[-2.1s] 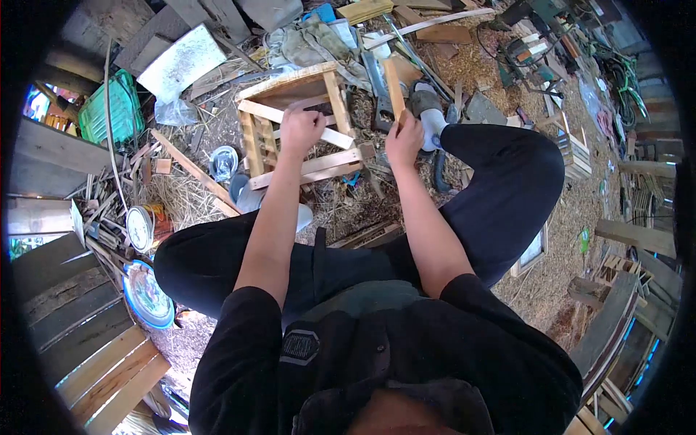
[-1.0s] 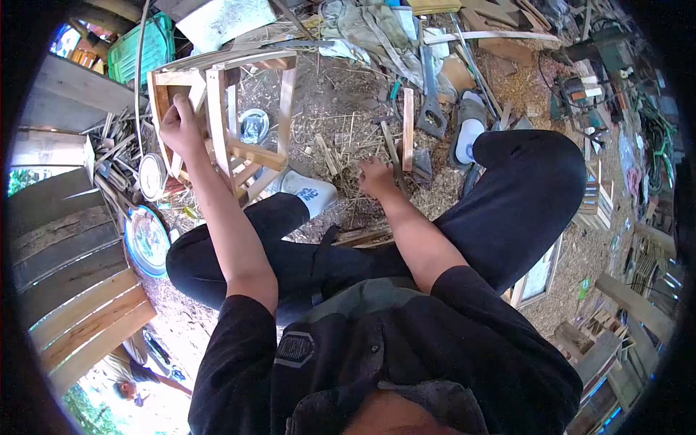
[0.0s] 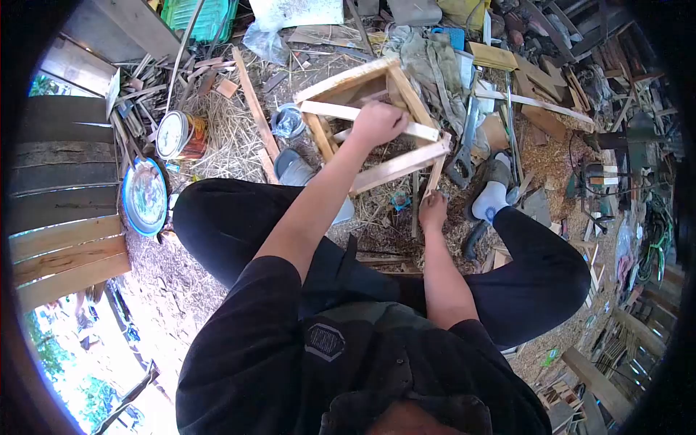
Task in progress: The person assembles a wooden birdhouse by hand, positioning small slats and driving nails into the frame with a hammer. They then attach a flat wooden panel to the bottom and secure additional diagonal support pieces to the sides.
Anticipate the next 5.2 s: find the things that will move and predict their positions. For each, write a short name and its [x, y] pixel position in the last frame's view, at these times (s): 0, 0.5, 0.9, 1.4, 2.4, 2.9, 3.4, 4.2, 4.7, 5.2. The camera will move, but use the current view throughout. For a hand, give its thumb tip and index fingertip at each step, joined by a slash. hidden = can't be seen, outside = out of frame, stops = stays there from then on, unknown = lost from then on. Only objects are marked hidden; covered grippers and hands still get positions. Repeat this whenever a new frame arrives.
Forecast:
wooden birdhouse frame: [372, 126] [371, 132] [367, 135] [367, 135] [367, 135] [367, 135] [362, 131] stops
short wooden slat: [268, 167] [268, 167] [268, 167] [264, 167] [430, 92] [404, 108] [407, 106] [399, 130] stops
left hand: [406, 117]/[395, 123] [322, 94]/[327, 82] [261, 161]/[257, 163] [268, 166]/[264, 163] [422, 72]/[424, 68] [392, 101]/[379, 85] [399, 103]/[380, 97] [400, 135]/[372, 136] [399, 133]/[392, 96] [402, 108]/[395, 80]
right hand: [427, 197]/[432, 192] [384, 135]/[385, 122] [303, 158]/[297, 149] [300, 159]/[294, 149] [426, 139]/[440, 119] [416, 151]/[421, 134] [415, 149]/[421, 132] [398, 173]/[420, 154] [394, 175]/[399, 152] [396, 173]/[401, 151]

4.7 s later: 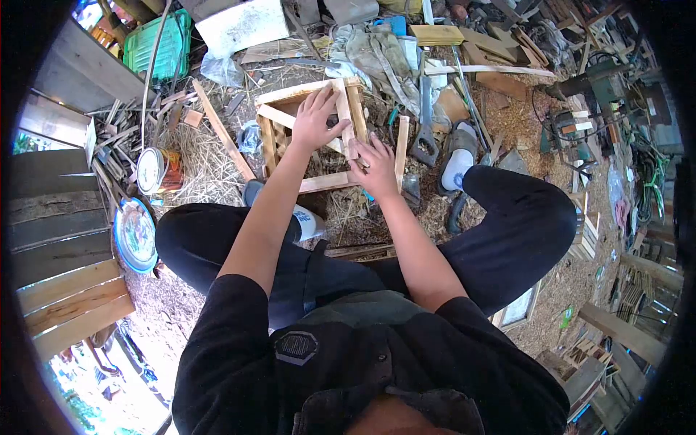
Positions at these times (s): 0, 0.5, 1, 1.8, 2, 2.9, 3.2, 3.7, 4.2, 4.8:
left hand: [348, 122]/[335, 90] [348, 99]/[336, 75] stops

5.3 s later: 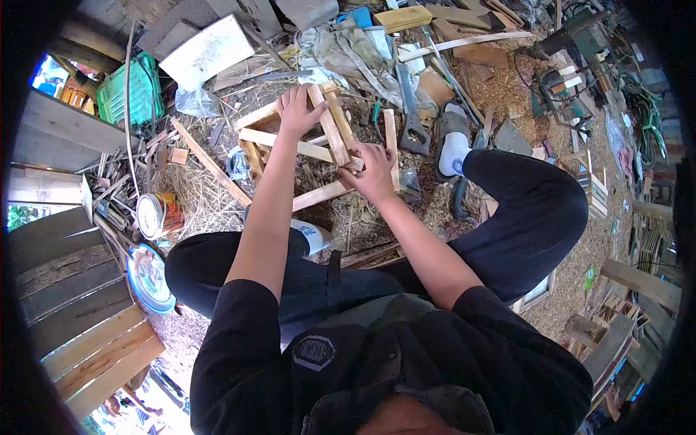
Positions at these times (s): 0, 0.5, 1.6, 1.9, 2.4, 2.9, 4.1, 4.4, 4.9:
left hand: [327, 104]/[309, 84] [327, 104]/[310, 84] [324, 102]/[309, 84] [320, 100]/[308, 84] [319, 100]/[308, 85] [320, 100]/[309, 85] [323, 112]/[312, 124] [314, 113]/[311, 118] [320, 114]/[313, 117]
right hand: [341, 170]/[352, 142] [340, 170]/[345, 151] [339, 168]/[342, 155] [342, 169]/[341, 156] [341, 168]/[342, 159] [341, 168]/[340, 155] [340, 171]/[340, 160] [337, 172]/[338, 163] [345, 154]/[346, 146]

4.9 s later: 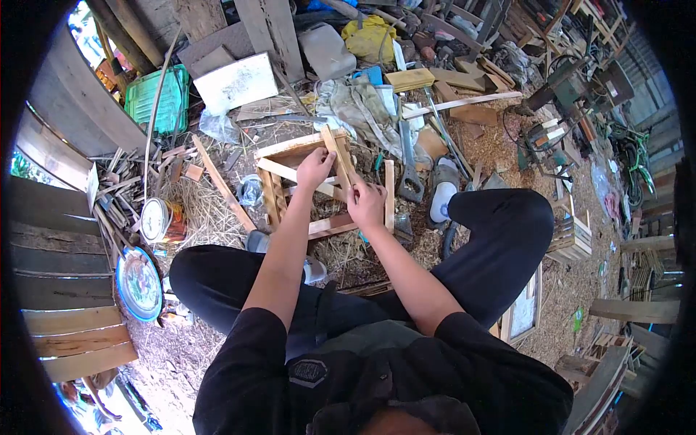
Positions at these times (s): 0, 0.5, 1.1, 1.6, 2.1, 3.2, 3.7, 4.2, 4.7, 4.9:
left hand: [334, 153]/[327, 156] [335, 155]/[321, 148] [335, 141]/[324, 128] stops
right hand: [351, 189]/[353, 182] [339, 202]/[347, 183] [341, 202]/[346, 183] stops

